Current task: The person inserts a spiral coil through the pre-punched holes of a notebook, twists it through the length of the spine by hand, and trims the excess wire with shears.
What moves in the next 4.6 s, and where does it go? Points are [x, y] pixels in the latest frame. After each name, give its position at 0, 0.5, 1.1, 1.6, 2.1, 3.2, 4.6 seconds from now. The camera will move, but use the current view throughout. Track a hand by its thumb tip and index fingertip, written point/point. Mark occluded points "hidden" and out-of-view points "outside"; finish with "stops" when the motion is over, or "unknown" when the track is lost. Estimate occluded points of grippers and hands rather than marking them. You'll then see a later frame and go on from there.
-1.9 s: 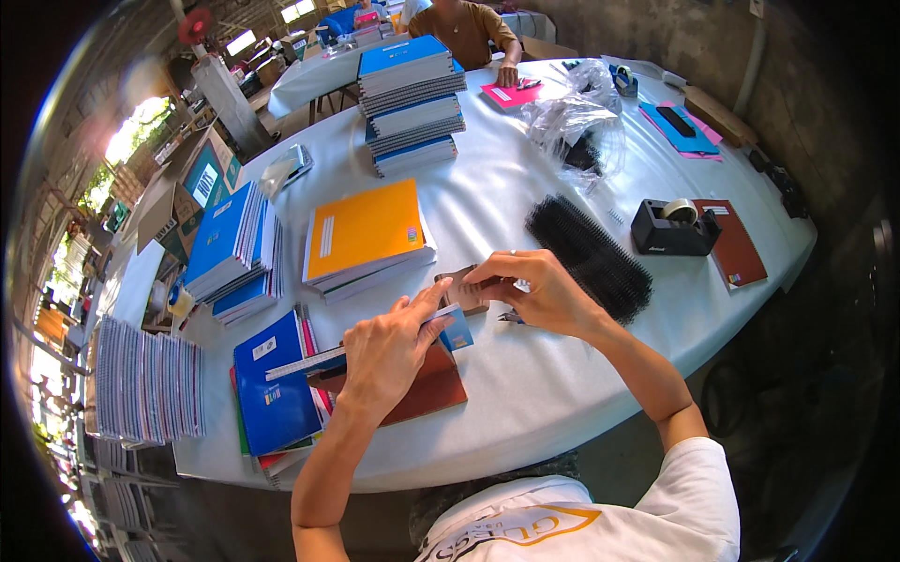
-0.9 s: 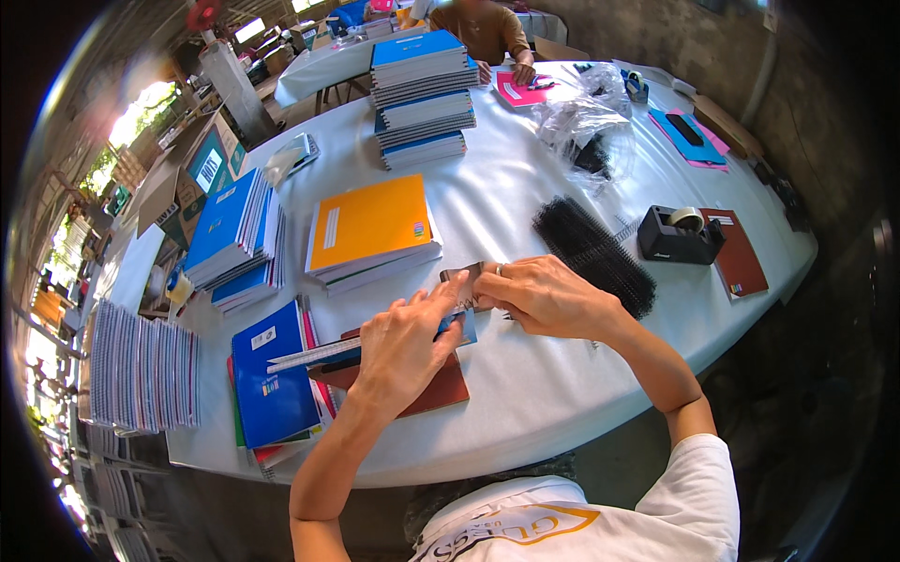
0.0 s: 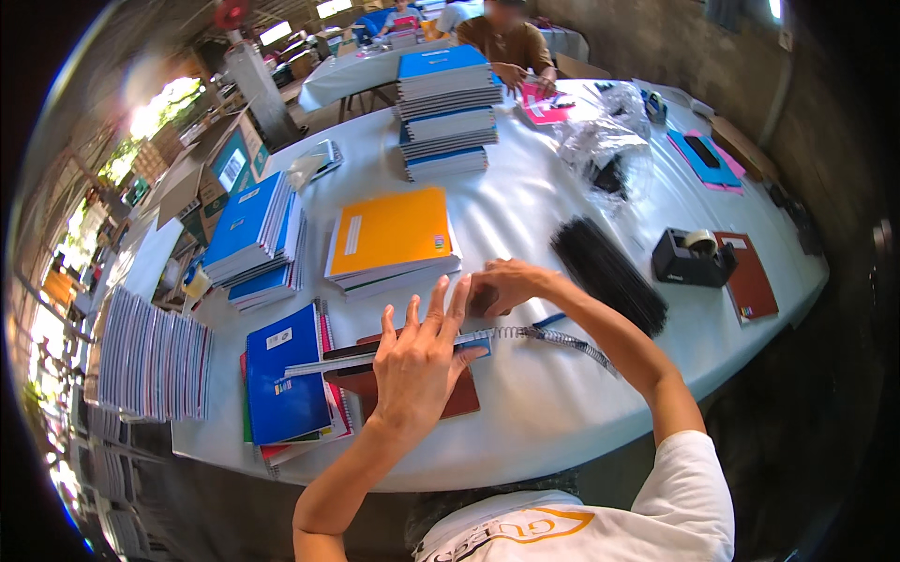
light blue notebook: [394, 357] [404, 344] [410, 347] [402, 350] [405, 349] [402, 341] [386, 354]
black spiral coil: [541, 334] [537, 300] [508, 302] [484, 310] [470, 319] [425, 320] [456, 353]
small brown pad: [481, 295] [475, 303] [453, 296] [443, 304] [413, 320] [358, 327] [444, 273]
left hand: [486, 352]/[465, 279] [479, 333]/[436, 249] [453, 342]/[419, 265] [435, 348]/[399, 274] [420, 348]/[385, 277] [347, 349]/[283, 294] [434, 420]/[437, 375]
right hand: [488, 315]/[478, 291] [503, 297]/[480, 294] [494, 294]/[462, 298] [467, 296]/[441, 301] [439, 307]/[425, 305] [379, 297]/[372, 305] [559, 345]/[553, 321]

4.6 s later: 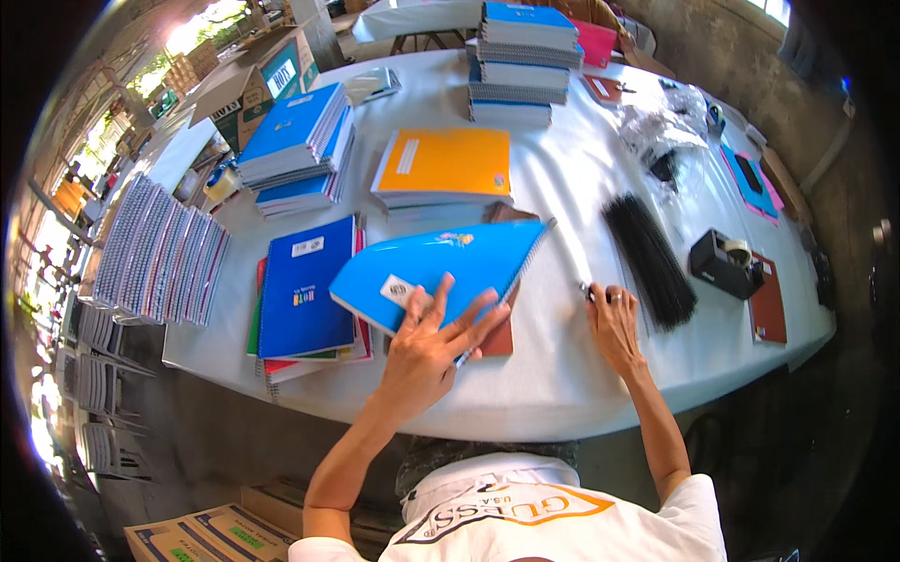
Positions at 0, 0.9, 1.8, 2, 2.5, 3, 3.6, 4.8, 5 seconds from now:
light blue notebook: [439, 274] [432, 271] [318, 288] [316, 289] [296, 320] [293, 397] [270, 383] [250, 368] [253, 365]
stack of multicolored spiral notebooks: [311, 296] [311, 296] [311, 296] [311, 296] [304, 330] [308, 397] [260, 365] [239, 349] [243, 348]
black spiral coil: [509, 288] [495, 286] [380, 270] [384, 267] [351, 277] [315, 347] hidden hidden hidden
blue-handled wire cutters: [588, 292] [498, 378] [443, 305] [453, 304] [478, 299] stops
left hand: [477, 352]/[496, 302] [444, 333]/[468, 285] [378, 327]/[366, 279] [291, 282]/[269, 248] [267, 343]/[253, 335] [284, 447]/[285, 441] [270, 425]/[220, 404] [227, 423]/[179, 371] [225, 412]/[198, 381]
right hand: [591, 310]/[592, 284] [492, 379]/[483, 378] [451, 317]/[455, 284] [450, 316]/[458, 270] [316, 291]/[337, 264] [287, 364]/[301, 329] [283, 350]/[272, 282] [290, 349]/[275, 279] [278, 341]/[272, 284]

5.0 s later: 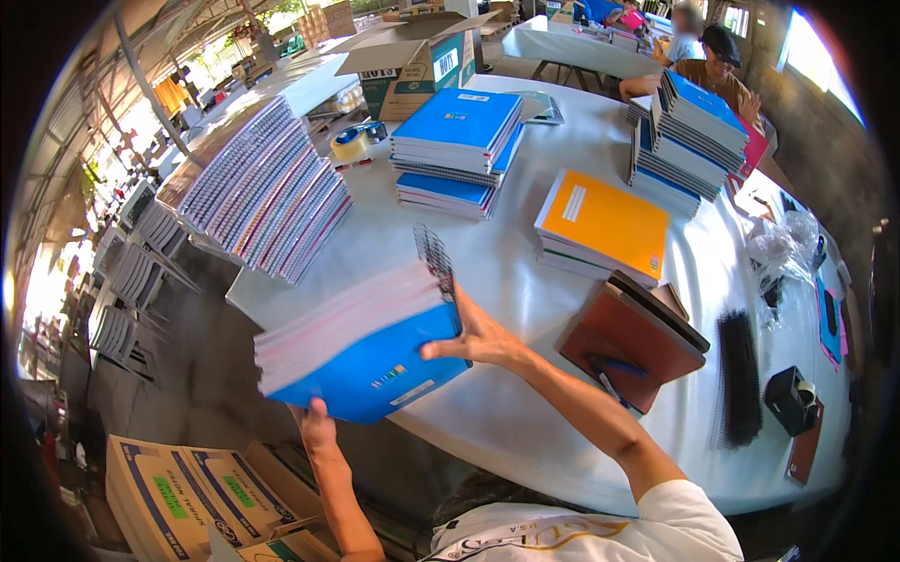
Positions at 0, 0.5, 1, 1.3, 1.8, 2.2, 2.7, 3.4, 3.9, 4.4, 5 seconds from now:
light blue notebook: [377, 372] [411, 370] [417, 376] [413, 376] [409, 378] [433, 386] [428, 381] [422, 381] stops
stack of multicolored spiral notebooks: [363, 344] [431, 377] [452, 386] [450, 388] [441, 392] [472, 397] [464, 394] [453, 393] [447, 391] stops
blue-handled wire cutters: [610, 375] [610, 375] [613, 368] [587, 392] [569, 404] [512, 417] [511, 407] [511, 406] [509, 413] [517, 413] [517, 417]
left hand: [313, 404]/[280, 350] [397, 324]/[388, 293] [490, 345]/[472, 306] [485, 350]/[459, 339] [479, 385]/[467, 359] [505, 368]/[519, 338] [499, 364]/[525, 336] [495, 363]/[523, 335] [497, 363]/[526, 335] [503, 364]/[530, 336] [504, 369]/[533, 340]
right hand: [420, 359]/[421, 289] [443, 355]/[461, 367] [605, 384]/[618, 360] [573, 417]/[579, 389] [553, 409]/[543, 410] [524, 388]/[481, 425] [522, 376]/[485, 416] [520, 378]/[487, 416] [520, 387]/[483, 422] [526, 383]/[492, 421] [525, 387]/[493, 425]

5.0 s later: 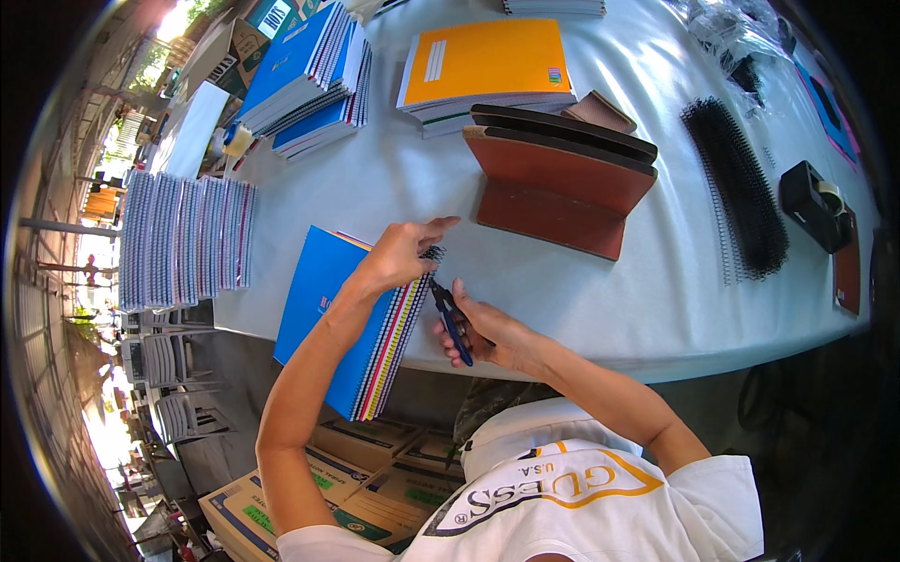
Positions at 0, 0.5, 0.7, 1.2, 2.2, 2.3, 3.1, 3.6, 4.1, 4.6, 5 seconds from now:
light blue notebook: [337, 322] [338, 322] [337, 322] [337, 321] hidden hidden [333, 317] [322, 314] [324, 307] stops
stack of multicolored spiral notebooks: [353, 325] [353, 325] [353, 325] [353, 324] [459, 302] [459, 302] [337, 331] [319, 348] [318, 341] stops
blue-handled wire cutters: [450, 318] [446, 307] [448, 304] [452, 313] [679, 234] [675, 232] [494, 285] [373, 247] [390, 233] [394, 234] [409, 255]
left hand: [431, 267]/[452, 222] [430, 266]/[454, 220] [431, 265]/[462, 218] [434, 266]/[462, 216] [731, 87]/[770, 40] unknown
right hand: [456, 277]/[442, 331] [453, 269]/[440, 322] [454, 270]/[442, 322] [459, 270]/[442, 324] [677, 235]/[673, 242] [673, 236]/[670, 240] [527, 298]/[496, 266] [401, 238]/[379, 274] [406, 243]/[386, 256] [416, 240]/[387, 263] [427, 248]/[405, 244]

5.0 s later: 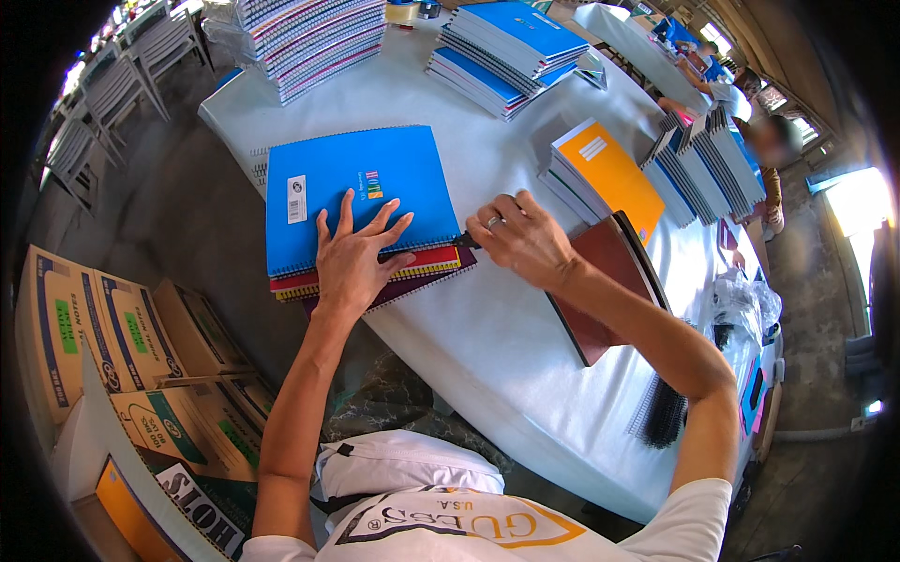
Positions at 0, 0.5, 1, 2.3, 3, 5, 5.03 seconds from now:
light blue notebook: [361, 197] hidden hidden hidden [361, 198] [350, 233] [346, 240]
stack of multicolored spiral notebooks: [366, 216] hidden hidden hidden [367, 216] [348, 238] [343, 246]
blue-handled wire cutters: [475, 236] [491, 225] [485, 224] [491, 234] [501, 228] [537, 237] [537, 237]
right hand: [492, 245]/[485, 227] [497, 244]/[468, 242] [496, 244]/[466, 242] [493, 251]/[470, 243] [510, 245]/[483, 244] [330, 191]/[364, 181] [336, 198]/[369, 188]

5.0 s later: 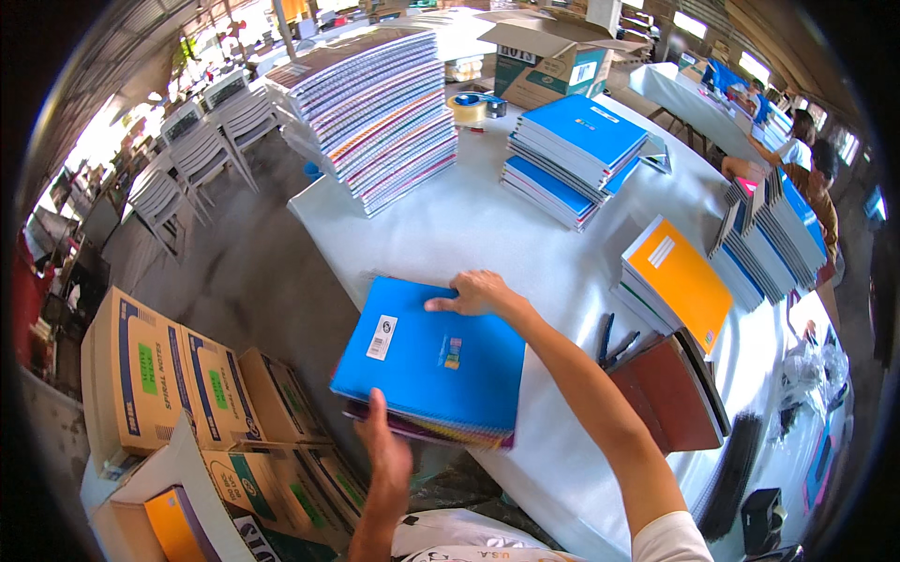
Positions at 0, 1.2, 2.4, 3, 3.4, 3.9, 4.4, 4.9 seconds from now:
stack of multicolored spiral notebooks: [430, 364] [484, 327] [442, 343] [449, 351] [463, 363] [459, 359] stops
blue-handled wire cutters: [612, 347] [612, 347] [581, 321] [572, 414] [534, 427] [526, 409] stops
left hand: [377, 392]/[368, 381] [427, 257]/[415, 230] [519, 348]/[518, 322] [516, 380]/[527, 350] [545, 371]/[571, 350] [539, 365]/[568, 347] [538, 367]/[573, 352] [536, 366]/[576, 351]
right hand: [424, 314]/[456, 301] [513, 366]/[535, 346] [589, 323]/[583, 314] [542, 440]/[559, 419] [562, 401]/[514, 420] [556, 382]/[503, 406] [553, 385]/[503, 412] [549, 387]/[506, 415]

